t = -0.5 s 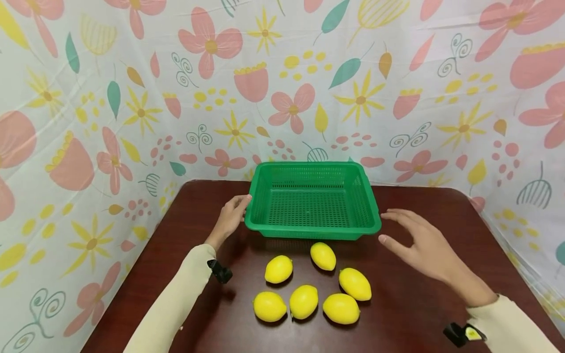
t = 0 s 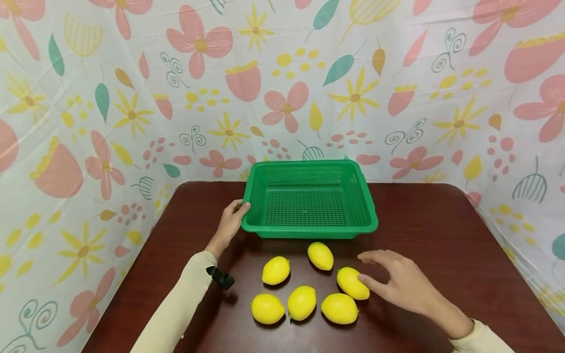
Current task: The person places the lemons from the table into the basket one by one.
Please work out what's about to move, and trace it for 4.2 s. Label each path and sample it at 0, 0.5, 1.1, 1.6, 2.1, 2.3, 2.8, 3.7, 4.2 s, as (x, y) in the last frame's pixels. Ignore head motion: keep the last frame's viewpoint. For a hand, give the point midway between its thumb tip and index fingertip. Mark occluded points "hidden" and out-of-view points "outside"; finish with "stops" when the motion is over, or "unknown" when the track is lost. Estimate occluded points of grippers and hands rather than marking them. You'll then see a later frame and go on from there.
yellow lemon: (352, 283) (352, 283) (355, 277) (362, 256) (352, 206) (346, 197) (336, 181) (327, 188) (325, 190)
right hand: (366, 267) (355, 277) (359, 271) (365, 251) (356, 204) (351, 193) (341, 179) (333, 185) (331, 188)

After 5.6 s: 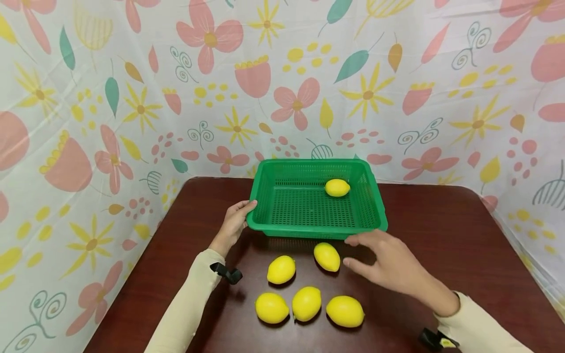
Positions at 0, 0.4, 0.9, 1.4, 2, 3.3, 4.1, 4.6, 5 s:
yellow lemon: (344, 311) (344, 311) (344, 311) (346, 310) (350, 306) (355, 241) (342, 193) (333, 190) (329, 194)
right hand: (354, 251) (350, 291) (347, 314) (349, 312) (353, 306) (360, 241) (348, 195) (339, 192) (336, 194)

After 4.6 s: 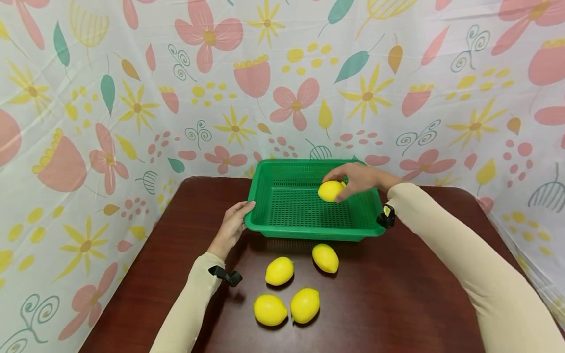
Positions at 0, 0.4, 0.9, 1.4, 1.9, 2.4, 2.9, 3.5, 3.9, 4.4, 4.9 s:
yellow lemon: (332, 191) (328, 195) (325, 200) (324, 204) stops
right hand: (338, 193) (335, 195) (333, 201) (334, 202) (334, 191) (340, 220) (339, 258) (334, 258) (329, 255) (330, 255) (333, 258)

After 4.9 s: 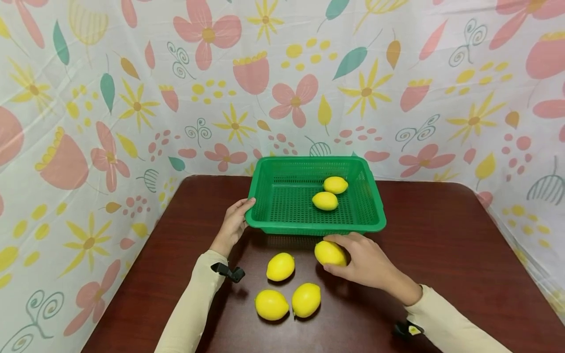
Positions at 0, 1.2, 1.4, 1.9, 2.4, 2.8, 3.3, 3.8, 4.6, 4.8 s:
yellow lemon: (330, 255) (334, 222) (333, 210) (327, 188) (315, 181) (309, 179) (310, 183) (311, 188) stops
right hand: (333, 253) (339, 220) (337, 208) (331, 188) (319, 181) (315, 177) (315, 181) (316, 179) (323, 178) (323, 193)

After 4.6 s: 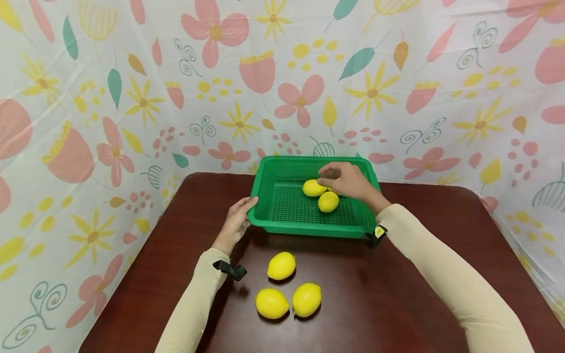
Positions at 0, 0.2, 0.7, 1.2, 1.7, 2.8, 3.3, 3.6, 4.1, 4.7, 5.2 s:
yellow lemon: (306, 300) (306, 300) (306, 300) (306, 300) (306, 300) (310, 299) (314, 295) (315, 289) (320, 273) (326, 234) (324, 212)
right hand: (327, 179) (326, 194) (329, 242) (326, 278) (316, 295) (314, 302) (319, 297) (320, 293) (325, 274) (331, 237) (331, 212)

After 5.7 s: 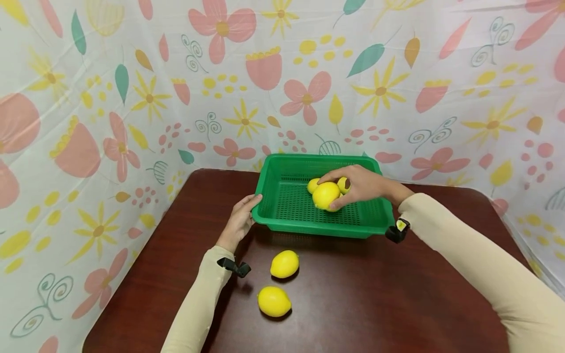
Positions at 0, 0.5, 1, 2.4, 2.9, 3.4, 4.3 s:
yellow lemon: (326, 195) (319, 191) (312, 190) (310, 199) stops
right hand: (331, 196) (326, 193) (320, 190) (315, 187) (313, 195) (306, 230) (291, 263)

